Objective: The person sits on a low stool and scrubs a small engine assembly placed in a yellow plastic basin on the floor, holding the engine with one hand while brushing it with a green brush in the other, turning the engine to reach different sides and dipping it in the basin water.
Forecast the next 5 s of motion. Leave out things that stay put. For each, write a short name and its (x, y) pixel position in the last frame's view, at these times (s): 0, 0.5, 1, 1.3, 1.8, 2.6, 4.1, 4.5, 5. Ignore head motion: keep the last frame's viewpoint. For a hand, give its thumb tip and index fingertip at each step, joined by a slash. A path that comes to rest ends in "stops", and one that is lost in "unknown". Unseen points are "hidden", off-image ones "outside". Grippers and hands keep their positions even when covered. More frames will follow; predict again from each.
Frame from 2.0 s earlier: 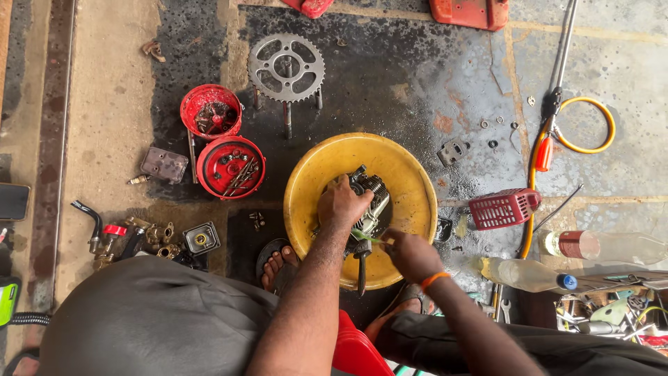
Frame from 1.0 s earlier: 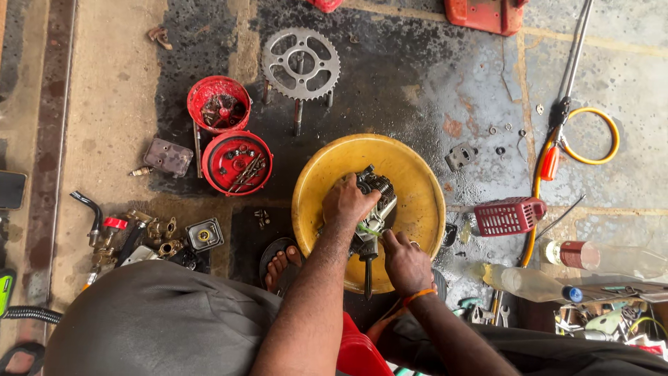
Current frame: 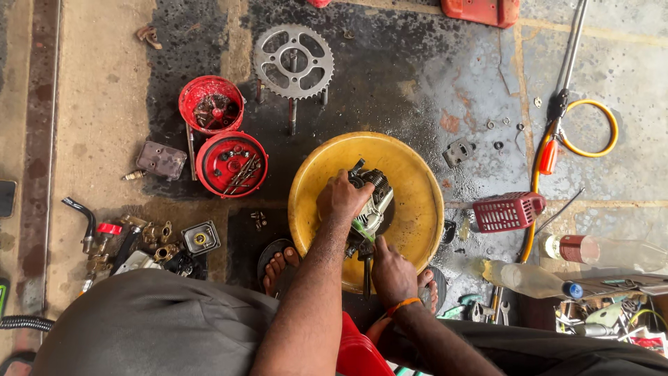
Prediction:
green toothbrush: (366, 234) (370, 241) (373, 237) (369, 238) (368, 239) (403, 234) hidden hidden hidden
left hand: (370, 188)/(343, 177) (372, 186)/(342, 173) (375, 185)/(345, 172) (376, 186)/(346, 172) (375, 186)/(344, 171) (380, 191)/(353, 174) (380, 199)/(359, 173) (380, 199)/(356, 171) (376, 191)/(355, 168)
right hand: (376, 251)/(381, 245) (378, 254)/(384, 251) (379, 249)/(386, 246) (375, 252)/(381, 250) (375, 249)/(381, 246) (409, 239)/(417, 241) (382, 235)/(383, 241) (383, 232)/(385, 230) (379, 228)/(377, 228)

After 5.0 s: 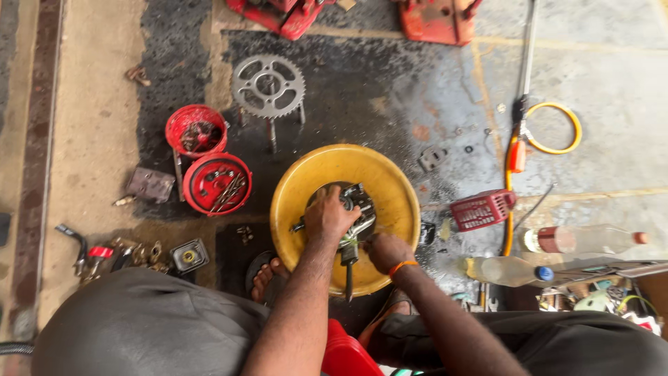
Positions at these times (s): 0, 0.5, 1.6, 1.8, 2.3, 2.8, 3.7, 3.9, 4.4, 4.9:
small metal engine assembly: (348, 212) (341, 204) (351, 206) (349, 207) (347, 195) (339, 194) (344, 187) (334, 185) (360, 194) (363, 195)
green toothbrush: hidden (371, 227) (375, 231) (369, 234) (375, 233) (385, 235) (379, 233) (368, 233) (351, 232) (356, 240)
left hand: (358, 208)/(337, 188) (354, 200)/(330, 179) (355, 203)/(329, 182) (350, 197)/(324, 183) (330, 193)/(314, 186) (319, 180)/(307, 190) (319, 187)/(317, 193) (310, 190)/(309, 194) (339, 196)/(332, 196) (342, 195)/(337, 200)
right hand: (365, 244)/(364, 245) (377, 234)/(386, 237) (379, 240)/(383, 241) (373, 246)/(376, 247) (380, 240)/(384, 242) (391, 242)/(394, 240) (389, 242)/(394, 249) (376, 242)/(381, 251) (360, 239)/(359, 242) (362, 249)/(367, 254)

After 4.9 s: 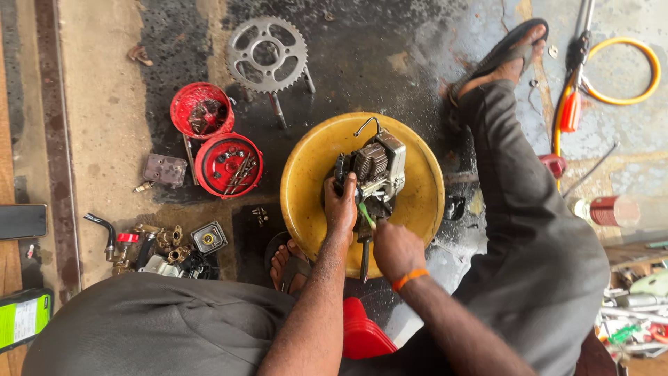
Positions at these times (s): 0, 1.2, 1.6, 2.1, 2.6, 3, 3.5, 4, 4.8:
small metal engine assembly: (375, 170) (381, 172) (387, 172) (373, 168) (367, 166) (369, 161) (365, 160) (370, 161) (367, 156)
green toothbrush: (368, 218) (374, 208) (375, 201) (361, 218) (362, 213) (366, 215) (368, 217) (364, 233) (393, 217)
left hand: (351, 171)/(348, 176) (358, 176)/(353, 179) (362, 176)/(356, 178) (350, 174)/(343, 179) (353, 175)/(343, 177) (366, 174)/(350, 172) (365, 175)/(343, 176) (370, 169)/(348, 168) (351, 171)/(345, 159)
right hand: (375, 228)/(380, 233) (378, 218)/(383, 219) (380, 213)/(382, 215) (362, 230)/(368, 229) (358, 233)/(364, 238) (359, 224)/(369, 227) (363, 228)/(374, 230) (364, 243)/(373, 250) (406, 230)/(412, 234)

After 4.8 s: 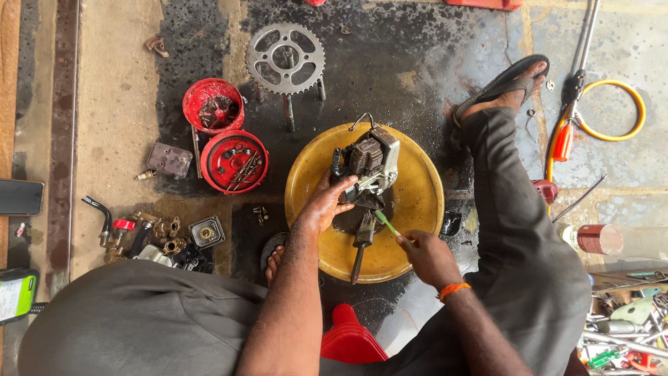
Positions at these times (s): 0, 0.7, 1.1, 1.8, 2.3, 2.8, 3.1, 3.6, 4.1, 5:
small metal engine assembly: (369, 165) (378, 173) (370, 170) (378, 167) (374, 166) (364, 163) (366, 173) (371, 173) (377, 168) (388, 176)
green toothbrush: (389, 227) (369, 209) (365, 207) (362, 217) (372, 222) (392, 223) (383, 226) (390, 229) (383, 215) (381, 223)
left hand: (354, 179)/(348, 167) (359, 186)/(348, 171) (353, 182)/(346, 169) (361, 185)/(350, 169) (359, 184)/(349, 169) (349, 178)/(336, 167) (346, 187)/(341, 173) (351, 184)/(344, 168) (362, 182)/(350, 167) (379, 185)/(364, 170)
right hand: (401, 241)/(406, 245) (373, 219)/(377, 221) (367, 216)/(375, 222) (374, 227)/(382, 230) (378, 233)/(384, 236) (402, 233)/(404, 236) (391, 236)/(392, 235) (398, 239)/(402, 245) (392, 225)/(396, 229) (389, 235)/(393, 237)

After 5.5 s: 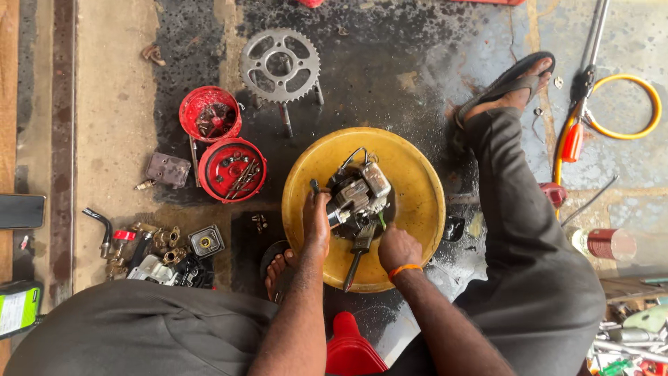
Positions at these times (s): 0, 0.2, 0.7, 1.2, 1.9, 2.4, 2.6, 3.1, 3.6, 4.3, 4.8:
small metal engine assembly: (358, 194) (347, 196) (358, 188) (362, 185) (372, 181) (374, 181) (368, 183) (355, 184) (344, 181) (341, 187) (348, 183)
green toothbrush: (382, 221) (394, 216) (369, 228) (366, 215) (371, 214) (373, 226) (373, 221) (372, 229) (371, 221) (369, 222) (399, 240)
left hand: (324, 189)/(323, 187) (311, 187)/(316, 192) (323, 177)/(326, 190) (325, 172)/(324, 188) (334, 168)/(330, 186) (338, 167)/(331, 186) (333, 165)/(327, 185) (324, 168)/(327, 182) (310, 172)/(319, 189) (309, 180)/(321, 191) (316, 171)/(328, 190)
right hand: (391, 236)/(392, 234) (399, 231)/(401, 230) (374, 235)/(380, 239) (373, 225)/(378, 228) (373, 219)/(382, 225) (378, 229)/(382, 235) (376, 232)/(380, 238) (379, 244)/(389, 249) (376, 232)/(382, 248) (372, 236)/(378, 250) (401, 247)/(409, 256)

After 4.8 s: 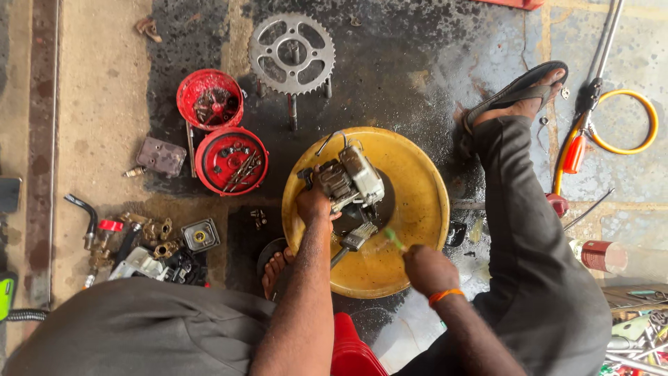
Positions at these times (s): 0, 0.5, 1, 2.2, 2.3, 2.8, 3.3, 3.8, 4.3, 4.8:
small metal engine assembly: (349, 181) (361, 168) (361, 169) (365, 169) (365, 171) (369, 172) (370, 174) (363, 175) (354, 174) (351, 179)
green toothbrush: (397, 241) (402, 223) (380, 228) (379, 223) (375, 216) (381, 228) (373, 218) (395, 213) (365, 234) (363, 227)
left hand: (317, 166)/(326, 186) (325, 166)/(325, 184) (323, 163)/(326, 181) (327, 162)/(329, 179) (329, 163)/(330, 181) (333, 160)/(331, 178) (334, 161)/(331, 179) (331, 158)/(322, 175) (324, 158)/(321, 181) (319, 161)/(317, 182)
right hand: (398, 249)/(406, 257) (406, 241)/(408, 245) (391, 239)/(390, 243) (382, 233)/(389, 239) (382, 230)/(388, 237) (381, 234)/(382, 243) (377, 231)/(380, 239) (399, 229)/(401, 226) (371, 242)/(369, 250) (369, 236)/(369, 241)

